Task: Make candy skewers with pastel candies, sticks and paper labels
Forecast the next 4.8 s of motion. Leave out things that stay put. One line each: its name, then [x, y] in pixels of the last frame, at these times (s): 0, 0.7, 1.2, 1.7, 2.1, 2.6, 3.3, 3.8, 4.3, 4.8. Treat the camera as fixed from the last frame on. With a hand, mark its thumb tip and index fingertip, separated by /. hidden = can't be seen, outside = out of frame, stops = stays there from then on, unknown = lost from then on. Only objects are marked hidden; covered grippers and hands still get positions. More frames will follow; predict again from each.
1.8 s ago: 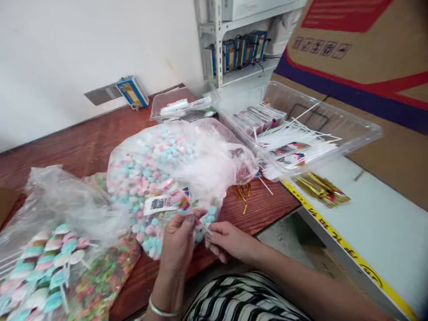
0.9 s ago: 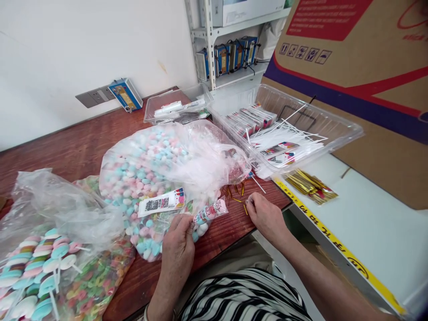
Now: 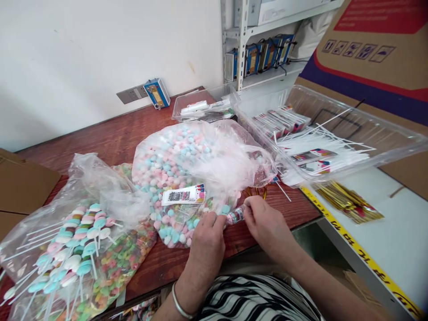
wrapped pastel candy skewer: [235, 217] [225, 214] [239, 213] [224, 193] [225, 194] [218, 192] [202, 208] [182, 233] outside hidden
gold twist tie: hidden hidden hidden [222, 211] [221, 211] [212, 209] [203, 203] hidden hidden hidden
left hand: [218, 223]/[225, 223] [207, 223]/[213, 219] [222, 225]/[228, 222] [223, 210]/[223, 209] [218, 211]/[219, 207] [211, 212]/[214, 206] [196, 238]/[211, 239] [156, 265]/[187, 227] [119, 313]/[118, 305] [172, 278]/[177, 258]
right hand: [249, 205]/[248, 210] [267, 214]/[269, 220] [235, 225]/[233, 233] [225, 211]/[228, 210] [225, 210]/[224, 214] [218, 212]/[216, 212] [214, 209]/[216, 216] [188, 239]/[191, 247] [166, 268]/[166, 277] [198, 195]/[197, 191]

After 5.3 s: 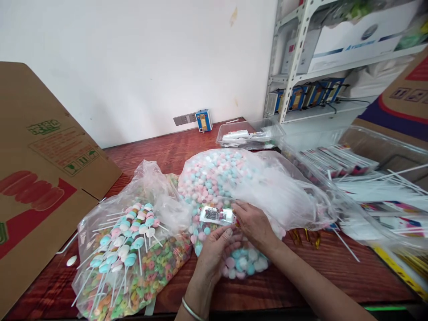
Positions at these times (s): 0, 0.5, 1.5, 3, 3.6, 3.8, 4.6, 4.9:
clear printed candy wrapper: [218, 216] [219, 221] [216, 232] [212, 232] [217, 230] [217, 232] [218, 231] [215, 232]
left hand: [232, 228]/[237, 226] [219, 220]/[218, 218] [215, 225]/[211, 224] [212, 224]/[210, 224] [216, 224]/[211, 225] [218, 225]/[212, 223] [214, 225]/[215, 231] [209, 225]/[215, 228]
right hand: [237, 214]/[231, 211] [235, 218]/[235, 219] [230, 223]/[230, 223] [232, 236]/[222, 236] [234, 226]/[227, 221] [230, 226]/[224, 226] [227, 233]/[222, 241] [222, 246]/[218, 235]

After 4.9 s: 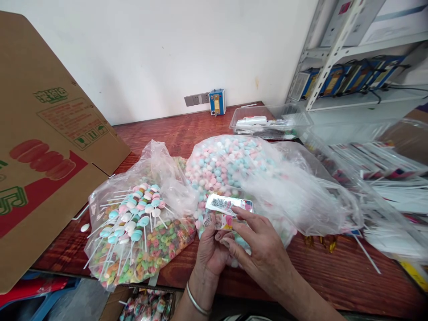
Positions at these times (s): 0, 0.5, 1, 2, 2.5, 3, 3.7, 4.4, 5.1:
clear printed candy wrapper: [221, 222] [209, 225] [100, 313] [140, 257] [201, 223] [213, 227] [217, 220] [224, 220] [241, 224]
pastel candy skewer: hidden hidden [125, 208] [157, 201] [201, 221] [262, 249] [250, 254] [244, 243] [248, 237]
left hand: [216, 214]/[222, 217] [205, 215]/[210, 222] [79, 293]/[86, 302] [120, 249]/[127, 253] [197, 212]/[200, 227] [215, 215]/[214, 221] [219, 210]/[220, 208] [230, 212]/[230, 211] [242, 217]/[250, 227]
right hand: [230, 238]/[226, 226] [231, 243]/[225, 234] [139, 217]/[135, 225] [186, 202]/[191, 208] unknown

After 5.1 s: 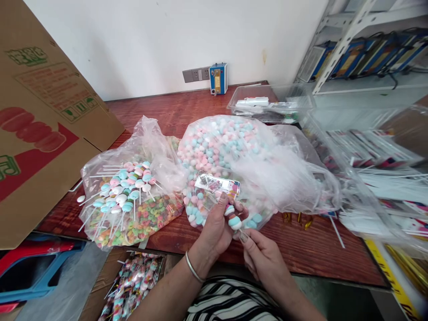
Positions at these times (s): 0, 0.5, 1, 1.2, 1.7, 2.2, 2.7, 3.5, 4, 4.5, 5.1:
clear printed candy wrapper: [223, 201] [214, 197] [217, 194] [217, 196] [216, 195] [217, 195] [220, 192] [218, 188] [212, 190] [215, 191] [220, 192]
pastel candy skewer: [229, 212] [225, 212] [226, 205] [224, 207] [224, 208] [224, 206] [226, 199] [222, 196] [216, 198] [219, 197] [224, 199]
left hand: [225, 194]/[232, 204] [217, 186]/[219, 190] [221, 189]/[227, 197] [217, 187]/[217, 182] [206, 183]/[217, 190] [217, 183]/[219, 188] [222, 182]/[226, 186] [219, 174]/[221, 174] [208, 172]/[213, 169] [212, 173]/[218, 176] [213, 174]/[226, 175]
right hand: [242, 234]/[235, 243] [242, 232]/[240, 247] [243, 219]/[240, 235] [240, 224]/[238, 237] [242, 226]/[239, 237] [239, 231]/[238, 240] [243, 225]/[238, 223] [242, 231]/[241, 244] [240, 229]/[240, 245] [243, 228]/[238, 230] [247, 225]/[245, 240]

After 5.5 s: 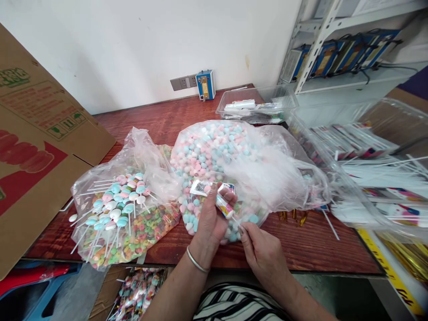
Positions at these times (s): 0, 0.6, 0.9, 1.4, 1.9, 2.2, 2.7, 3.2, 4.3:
clear printed candy wrapper: [221, 202] [222, 204] [224, 193] [226, 195] [225, 195] [230, 199] [233, 208] [252, 230] [250, 219]
pastel candy skewer: [222, 203] [221, 204] [224, 193] [226, 195] [225, 195] [230, 199] [233, 208] [249, 231] [249, 219]
left hand: [215, 184]/[220, 185] [221, 186]/[223, 187] [238, 198]/[243, 195] [243, 204]/[248, 194] [241, 207]/[244, 202] [245, 228]/[253, 217] [243, 227]/[242, 228] [235, 236]/[241, 238] [230, 228]/[240, 222]
right hand: [243, 232]/[238, 235] [237, 226]/[235, 233] [240, 219]/[236, 224] [247, 214]/[242, 213] [243, 218]/[241, 218] [245, 222]/[247, 237] [288, 232]/[282, 233] [283, 205]/[278, 206] [246, 238]/[236, 234]

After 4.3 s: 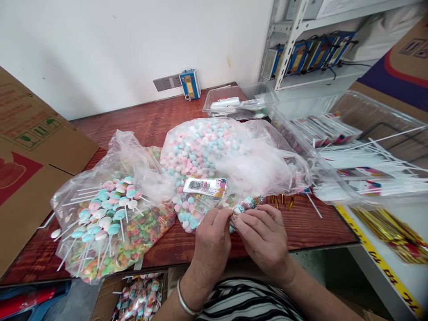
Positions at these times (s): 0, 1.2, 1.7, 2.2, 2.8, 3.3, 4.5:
clear printed candy wrapper: [243, 208] [223, 253] [199, 251] [210, 225] hidden hidden hidden
pastel candy skewer: [242, 209] [223, 251] [199, 251] [210, 225] hidden hidden hidden
gold twist tie: [234, 217] [219, 211] [217, 217] hidden hidden hidden hidden
left hand: [225, 219]/[235, 213] [214, 208]/[222, 214] [173, 213]/[220, 225] [199, 269]/[213, 205] unknown
right hand: [241, 226]/[232, 224] [221, 209]/[225, 216] [224, 221]/[226, 230] [214, 210]/[216, 213] [165, 236]/[164, 236] [218, 182]/[218, 183] [220, 184]/[230, 199]

